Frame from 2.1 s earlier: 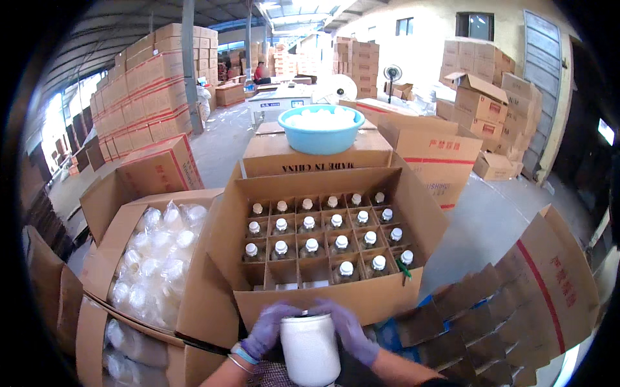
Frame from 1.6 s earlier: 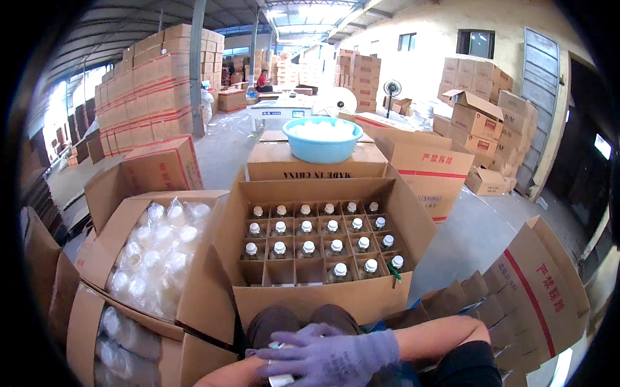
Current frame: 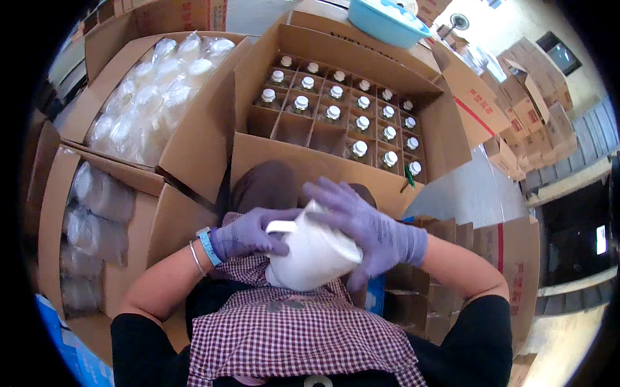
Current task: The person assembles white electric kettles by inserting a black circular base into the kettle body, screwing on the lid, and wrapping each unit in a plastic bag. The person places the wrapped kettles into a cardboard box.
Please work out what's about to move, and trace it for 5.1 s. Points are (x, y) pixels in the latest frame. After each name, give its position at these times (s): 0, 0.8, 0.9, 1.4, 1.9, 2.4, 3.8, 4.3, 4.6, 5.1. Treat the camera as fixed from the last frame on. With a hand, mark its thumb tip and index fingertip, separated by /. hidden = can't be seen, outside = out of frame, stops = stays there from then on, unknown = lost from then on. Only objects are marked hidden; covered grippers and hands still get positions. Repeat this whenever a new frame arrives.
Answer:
white kettle with handle: (310, 252) (308, 216) (306, 215) (312, 219) (312, 219) (312, 219) (400, 205) (440, 242) (418, 239) (424, 234)
clear plastic bag: hidden (172, 109) (166, 111) (336, 1) (313, 87) (326, 117) (403, 192) (439, 238) (417, 236) (425, 228)
left hand: (290, 255)/(309, 218) (174, 114)/(156, 110) (173, 113)/(158, 111) outside (339, 114)/(327, 86) (321, 124)/(307, 90) (375, 270)/(379, 257) (319, 216)/(329, 205) (199, 158)/(197, 146) (189, 107)/(174, 86)
right hand: (345, 284)/(307, 209) (332, 201)/(328, 173) (332, 201)/(328, 173) (310, 138)/(355, 82) (345, 103)/(334, 92) (343, 107)/(333, 107) (377, 252)/(416, 242) (440, 237)/(455, 242) (421, 232)/(425, 238) (428, 205)/(432, 204)

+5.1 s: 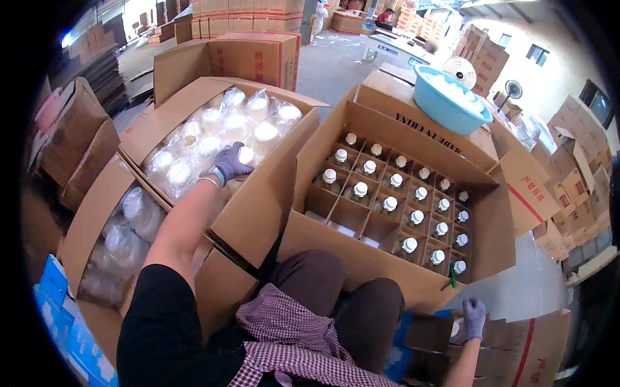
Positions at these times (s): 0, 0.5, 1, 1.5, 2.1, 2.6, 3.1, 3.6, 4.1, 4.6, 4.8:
white kettle with handle: (242, 166) (242, 153) (224, 153) (338, 338) (293, 271) (342, 287) (365, 310) (437, 288) (451, 293) (457, 295) (455, 304)
white cup-shaped lid: (245, 156) (244, 141) (221, 133) (379, 343) (418, 242) (414, 247) stops
white round base with black center: hidden hidden hidden hidden hidden hidden (335, 291) (425, 238) (392, 230) stops
silvery glass liner with white stopper: hidden hidden (328, 179) (328, 179) (328, 179) (328, 179) (328, 179) (328, 179) (328, 179) (341, 166) (365, 173)
left hand: (251, 167)/(239, 140) (246, 158)/(233, 124) (229, 154)/(221, 117) (345, 363)/(398, 315) (247, 272)/(257, 260) (281, 286)/(272, 251) (305, 295)/(304, 273) (412, 226)/(416, 226) (376, 223)/(374, 210) (340, 167)/(334, 146) (346, 187)/(353, 131)
right hand: (465, 303)/(470, 302) (377, 280)/(387, 260) (390, 297)/(403, 276) (346, 345)/(384, 304) (407, 243)/(428, 231) (379, 299)/(375, 285) (396, 311)/(398, 291) (424, 344)/(438, 333) (459, 332)/(476, 322) (477, 327)/(487, 315) (492, 326)/(491, 312)

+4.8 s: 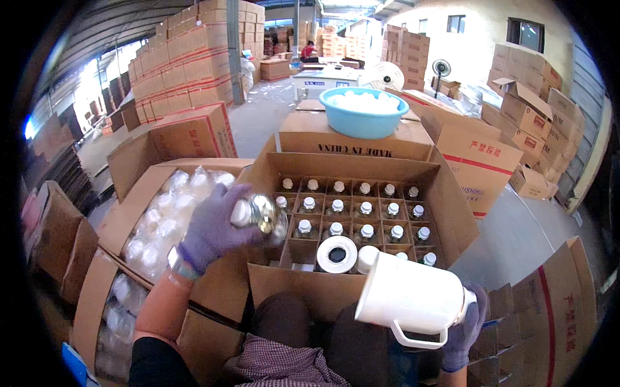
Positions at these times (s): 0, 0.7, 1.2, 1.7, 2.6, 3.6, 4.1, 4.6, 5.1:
white kettle with handle: (412, 298) (325, 348) (289, 344) (265, 350) (256, 362) (242, 295) (274, 296) (268, 305) (287, 312)
white cup-shaped lid: (367, 258) (367, 258) (367, 258) (367, 258) (367, 258) (362, 258) (348, 309) (337, 329) (336, 338)
silvery glass liner with white stopper: (260, 217) (304, 306) (346, 371) (303, 357) (285, 368) (278, 284) hidden hidden hidden
left hand: (258, 232)/(247, 186) (285, 381)/(282, 364) (284, 335)/(288, 315) (255, 339)/(270, 323) (238, 339)/(260, 325) (195, 301)/(212, 289) (235, 327)/(234, 303) (214, 319)/(217, 295) (254, 324)/(249, 304)
right hand: (471, 302)/(467, 288) (359, 308)/(354, 303) (338, 384)/(346, 354) outside/(336, 343) outside/(285, 355) (363, 263)/(368, 242) (351, 307)/(346, 293) (346, 328)/(338, 316) (338, 328)/(336, 319)

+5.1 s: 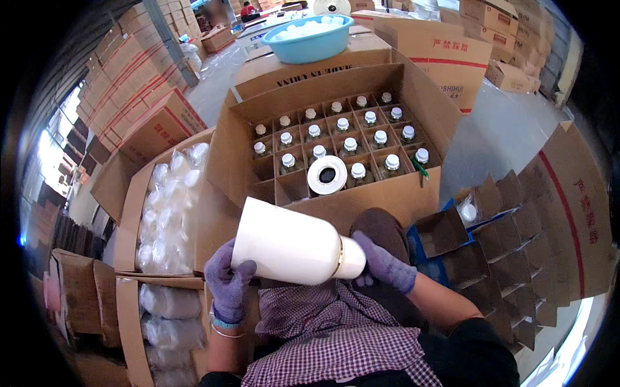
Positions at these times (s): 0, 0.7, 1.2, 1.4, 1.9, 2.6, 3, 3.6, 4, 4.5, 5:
white kettle with handle: (294, 247) (327, 261) stops
white cup-shaped lid: (351, 258) (342, 284) (336, 303) (336, 303) (336, 303) (336, 303) (336, 303) (336, 303) (336, 303) (336, 303) (337, 309)
white round base with black center: (327, 175) (321, 170) (322, 191) (327, 196) (325, 200) (258, 194) (279, 188) (271, 208) (263, 200) (281, 186) (310, 216)
left hand: (258, 265)/(250, 248) (283, 210)/(258, 189) (306, 206)/(301, 195) (289, 207)/(288, 200) (300, 214)/(295, 203) (236, 195)/(270, 174) (316, 222)/(272, 179) (292, 222)/(260, 185) (291, 218)/(270, 181) (309, 226)/(291, 193) (298, 222)/(307, 220)
right hand: (348, 246)/(345, 239) (326, 158)/(319, 155) (333, 200)/(326, 191) (339, 190)/(330, 188) (332, 195)/(326, 191) (285, 215)/(251, 184) (285, 193)/(275, 164) (283, 203)/(274, 171) (280, 206)/(267, 172) (290, 189)/(278, 184) (327, 214)/(319, 216)

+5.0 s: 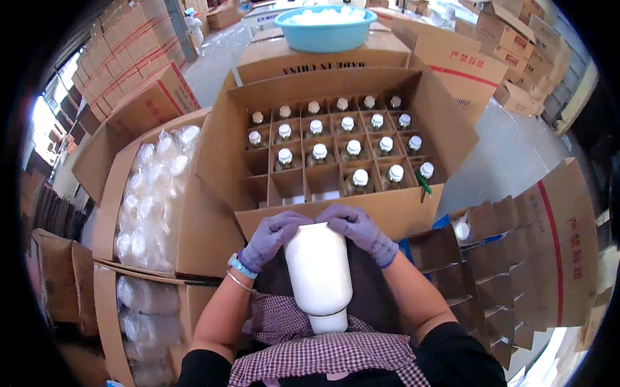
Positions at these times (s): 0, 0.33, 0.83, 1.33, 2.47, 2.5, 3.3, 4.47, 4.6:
white kettle with handle: (319, 272) (326, 285) (318, 276) (349, 290) (338, 283) (340, 284) (351, 325) (322, 279) (322, 279)
white round base with black center: (313, 226) (320, 241) (306, 236) (359, 249) (341, 258) (343, 259) (363, 319) hidden hidden
green-handled pronged tool: (424, 185) (424, 185) (424, 185) (424, 185) (424, 185) (424, 185) (368, 323) (419, 185) (416, 185)
left hand: (298, 231)/(307, 228) (323, 273)/(319, 247) (287, 230)/(282, 220) (337, 317)/(326, 278) (308, 293)/(318, 271) (309, 295)/(319, 269) (312, 319)/(347, 287) (197, 231)/(169, 210) (154, 235)/(131, 231)
right hand: (329, 225)/(320, 225) (331, 231)/(315, 237) (331, 251)/(316, 232) (326, 280)/(318, 245) (417, 182)/(426, 173) (418, 182)/(427, 172) (411, 332)/(395, 334) (412, 179)/(424, 175) (416, 186)/(425, 175)

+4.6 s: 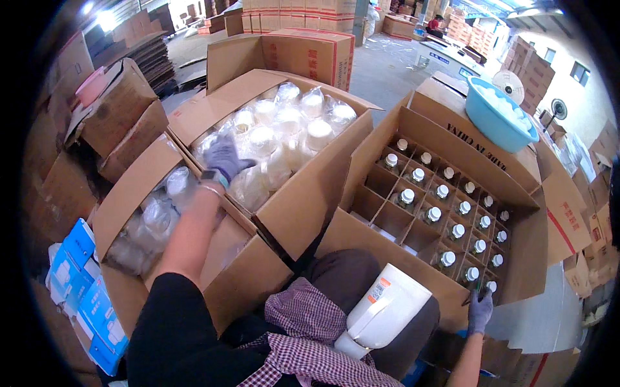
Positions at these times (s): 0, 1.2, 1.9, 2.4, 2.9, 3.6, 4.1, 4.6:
white kettle with handle: (386, 310) (386, 310) (386, 310) (454, 325) outside stops
white cup-shaped lid: (351, 345) (351, 345) (351, 345) (430, 359) outside hidden hidden outside
clear plastic bag: (237, 174) (450, 258) (401, 285) (479, 346) outside stops
white kettle with handle: (245, 184) (245, 184) (245, 184) (245, 184) (245, 184) (245, 184) (239, 170) (250, 178)
left hand: (253, 162)/(235, 140) (405, 221)/(402, 185) (354, 304)/(345, 288) (409, 345)/(411, 334) (364, 296)/(381, 287) (236, 173)/(221, 151) (236, 163)/(224, 132) (240, 172)/(229, 144)
right hand: (474, 291)/(485, 288) (447, 229)/(459, 228) (393, 334)/(399, 331) (403, 360)/(447, 358) outside (473, 381)/(478, 382) (482, 308)/(496, 299) (441, 325)/(454, 315)

